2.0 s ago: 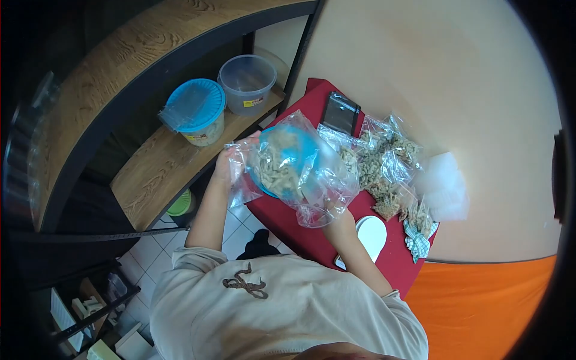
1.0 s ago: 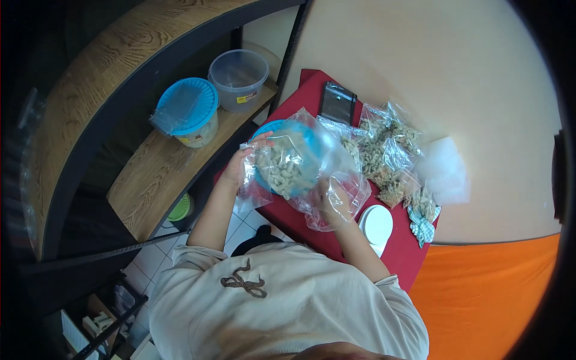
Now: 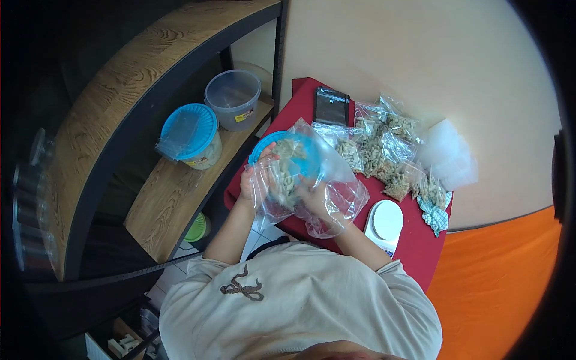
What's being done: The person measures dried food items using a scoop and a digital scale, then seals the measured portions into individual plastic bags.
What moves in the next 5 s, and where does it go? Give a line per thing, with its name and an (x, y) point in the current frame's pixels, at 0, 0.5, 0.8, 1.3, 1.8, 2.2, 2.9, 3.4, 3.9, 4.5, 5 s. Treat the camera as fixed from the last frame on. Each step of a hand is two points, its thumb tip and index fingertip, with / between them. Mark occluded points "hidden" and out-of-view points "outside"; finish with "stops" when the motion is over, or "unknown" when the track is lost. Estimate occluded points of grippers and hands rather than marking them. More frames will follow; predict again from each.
small clear zip bag: (266, 198) (258, 186) (258, 186) (253, 183) (254, 184) (301, 216) (419, 249) (368, 259) (241, 208) (242, 177) (254, 182)
translucent plastic scoop: hidden hidden hidden hidden (314, 181) (367, 212) (432, 253) (430, 227) hidden hidden hidden
large clear plastic bag of dried snacks: (308, 176) (304, 167) stops
left hand: (249, 167)/(273, 147) (234, 156)/(260, 140) (241, 155)/(267, 142) (238, 149)/(262, 140) (232, 156)/(249, 132) (299, 220)/(292, 165) (419, 263)/(435, 233) (371, 278)/(382, 242) (230, 189)/(241, 167) (239, 156)/(257, 147) (248, 158)/(266, 150)
right hand: (296, 185)/(298, 177) (309, 179)/(311, 169) (300, 174)/(305, 159) (292, 169)/(293, 168) (327, 196)/(325, 185) (382, 230)/(379, 218) (439, 263)/(435, 253) (445, 244)/(446, 227) (338, 209)/(342, 206) (314, 201)/(310, 188) (320, 202)/(319, 189)

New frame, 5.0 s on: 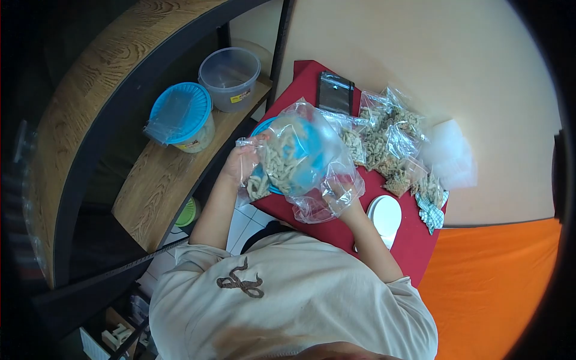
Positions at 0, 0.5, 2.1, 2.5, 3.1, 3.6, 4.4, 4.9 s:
small clear zip bag: (252, 173) (252, 169) (271, 184) (256, 178) (299, 197) (392, 239) (423, 243) (372, 254)
translucent plastic scoop: hidden hidden hidden hidden (347, 197) (422, 240) (457, 257) (382, 227)
large clear plastic bag of dried snacks: (304, 160) (308, 161) (317, 160) stops
left hand: (246, 146)/(265, 138) (240, 144)/(262, 131) (256, 159)/(268, 149) (242, 160)/(244, 137) (271, 185)/(295, 145) (387, 260)/(413, 212) (422, 251)/(440, 223) (377, 264)/(382, 211)
right hand: (322, 197)/(321, 182) (325, 194)/(322, 181) (304, 171)/(298, 165) (328, 190)/(325, 180) (358, 216)/(355, 201) (441, 255)/(437, 243) (465, 265)/(465, 258) (398, 238)/(393, 225)

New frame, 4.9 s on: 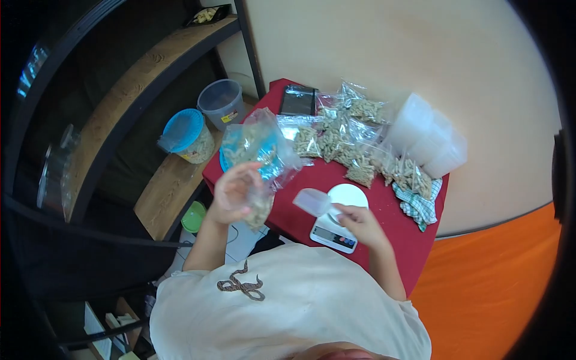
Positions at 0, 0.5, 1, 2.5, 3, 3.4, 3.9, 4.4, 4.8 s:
small clear zip bag: (250, 200) (189, 153) (210, 137) (208, 153) (211, 153) (210, 151) (200, 130) (205, 146) (292, 207)
translucent plastic scoop: (316, 203) hidden hidden hidden hidden hidden (263, 176) (282, 195) (353, 217)
left hand: (255, 210)/(259, 163) (182, 143)/(202, 127) (213, 124)/(231, 125) (208, 144)/(224, 137) (211, 141)/(227, 134) (209, 138)/(223, 131) (196, 124)/(206, 108) (190, 148)/(201, 113) (294, 227)/(308, 180)
right hand: (338, 216)/(332, 203) (266, 167)/(263, 145) (261, 163)/(258, 138) (264, 161)/(268, 153) (249, 163)/(249, 152) (262, 172)/(261, 165) (280, 197)/(277, 190) (298, 210)/(292, 198) (368, 238)/(364, 224)

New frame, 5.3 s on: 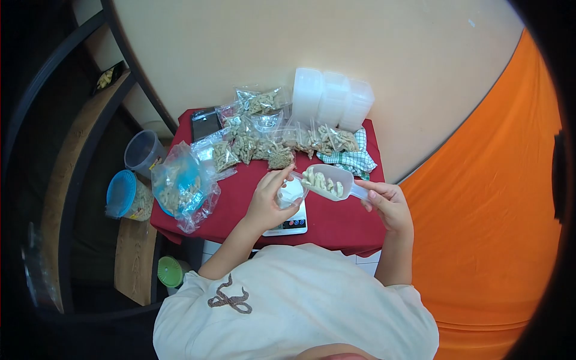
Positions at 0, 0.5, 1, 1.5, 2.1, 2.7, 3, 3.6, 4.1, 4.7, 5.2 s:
small clear zip bag: (290, 191) (280, 191) (263, 188) (241, 191) (236, 184) (268, 201) (281, 179) (271, 181) (280, 186) (287, 182) (289, 185)
translucent plastic scoop: (333, 184) (306, 183) (287, 173) (336, 172) (326, 183) (322, 197) stops
left hand: (296, 200)/(293, 165) (293, 199)/(290, 160) (277, 197)/(270, 156) (209, 184)/(232, 145) (207, 176)/(233, 137) (246, 187)/(286, 159) (276, 208)/(277, 179) (273, 200)/(271, 181) (277, 200)/(277, 187) (275, 180)/(268, 165) (244, 196)/(235, 179)
right hand: (368, 190)/(357, 180) (331, 186)/(328, 177) (308, 175)/(310, 168) (365, 189)/(356, 180) (345, 200)/(342, 189) (274, 222)/(273, 199) (274, 205)/(277, 186) (272, 210)/(276, 185) (278, 212)/(278, 186) (298, 180)/(299, 171) (338, 190)/(351, 176)

